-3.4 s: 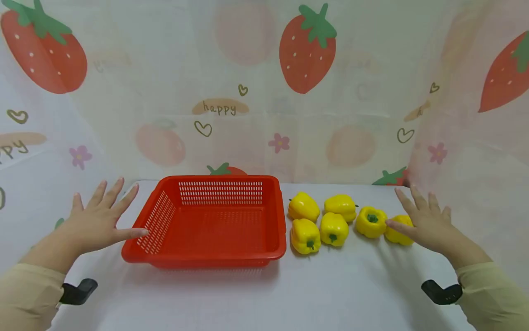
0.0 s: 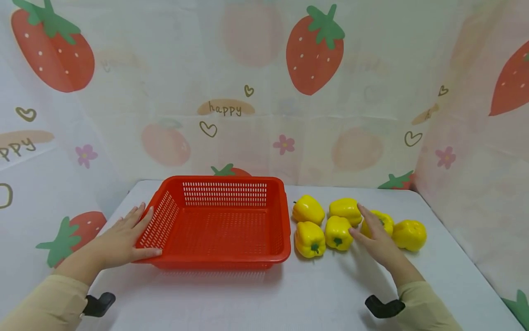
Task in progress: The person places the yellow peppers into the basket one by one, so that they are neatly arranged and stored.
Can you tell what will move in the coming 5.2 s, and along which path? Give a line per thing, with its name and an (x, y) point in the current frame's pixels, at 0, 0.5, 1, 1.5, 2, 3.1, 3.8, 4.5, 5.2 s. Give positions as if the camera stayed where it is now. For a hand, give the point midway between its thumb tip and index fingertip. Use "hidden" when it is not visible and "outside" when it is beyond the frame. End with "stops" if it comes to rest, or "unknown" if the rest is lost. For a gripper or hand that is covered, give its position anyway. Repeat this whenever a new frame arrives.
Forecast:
yellow bell pepper: (338, 233) (338, 233) (338, 233) (338, 233) (338, 235) (340, 232) (342, 225) (335, 209) (307, 197)
right hand: (343, 212) (338, 215) (335, 217) (333, 219) (332, 223) (335, 224) (337, 216) (331, 203) (305, 193)

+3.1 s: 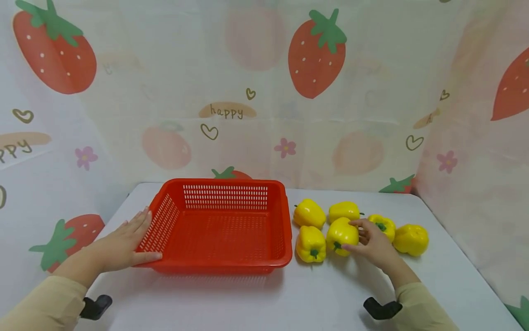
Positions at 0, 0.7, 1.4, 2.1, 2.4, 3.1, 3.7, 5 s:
yellow bell pepper: (342, 236) (344, 229) (338, 213) (310, 200) (294, 196) (267, 194) (251, 196) (249, 235)
right hand: (337, 227) (339, 220) (333, 207) (307, 196) (292, 193) (266, 191) (251, 193) (239, 194)

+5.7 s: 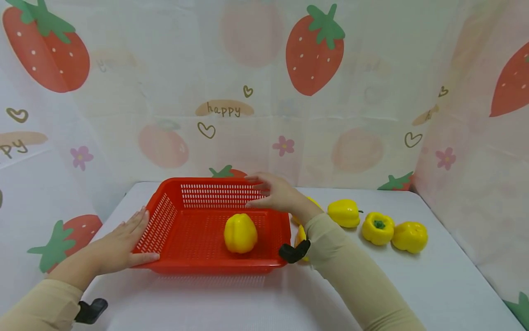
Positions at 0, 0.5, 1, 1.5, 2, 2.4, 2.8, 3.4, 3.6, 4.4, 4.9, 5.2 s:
right hand: (244, 191) (262, 186) (280, 186) (296, 194) (307, 207) (312, 216) (310, 222) (306, 225) (304, 227) (304, 231) stops

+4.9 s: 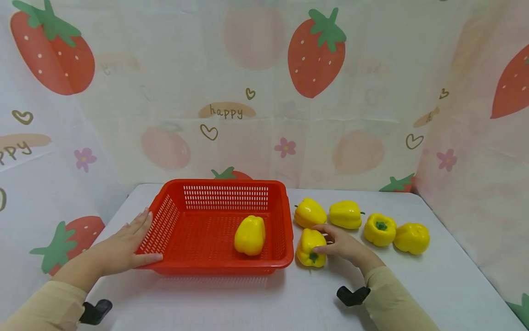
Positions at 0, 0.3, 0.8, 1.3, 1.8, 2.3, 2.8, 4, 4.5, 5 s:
yellow bell pepper: (312, 248) (312, 248) (313, 245) (315, 241) (317, 234) (314, 226) (308, 213) (274, 195) (257, 198) (244, 200)
right hand: (305, 233) (304, 234) (306, 231) (308, 227) (310, 221) (307, 213) (300, 202) (269, 185) (254, 189) (241, 192)

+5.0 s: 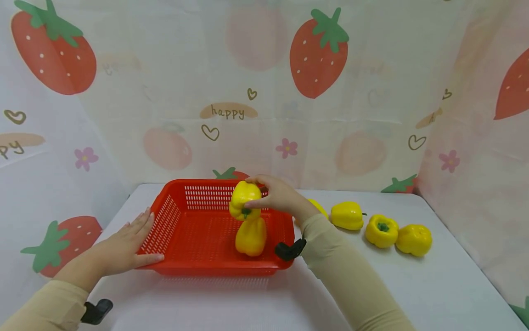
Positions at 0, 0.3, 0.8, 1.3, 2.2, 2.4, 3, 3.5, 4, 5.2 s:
yellow bell pepper: (246, 201) (240, 203) (231, 207) (190, 246) stops
right hand: (243, 192) (236, 194) (228, 197) (231, 197) (236, 194) (242, 194) (262, 187) (278, 183) (291, 184) (308, 195)

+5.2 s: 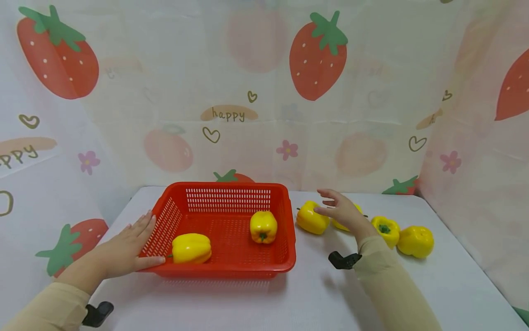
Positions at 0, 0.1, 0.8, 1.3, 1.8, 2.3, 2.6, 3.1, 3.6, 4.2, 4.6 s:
yellow bell pepper: (313, 218) (313, 218) (313, 218) (310, 217) (307, 218) (307, 218) (307, 218) (309, 214) (312, 208) (313, 199) (315, 191)
right hand: (309, 197) (309, 198) (308, 205) (307, 211) (304, 213) (304, 214) (304, 214) (307, 209) (309, 203) (311, 195) (313, 188)

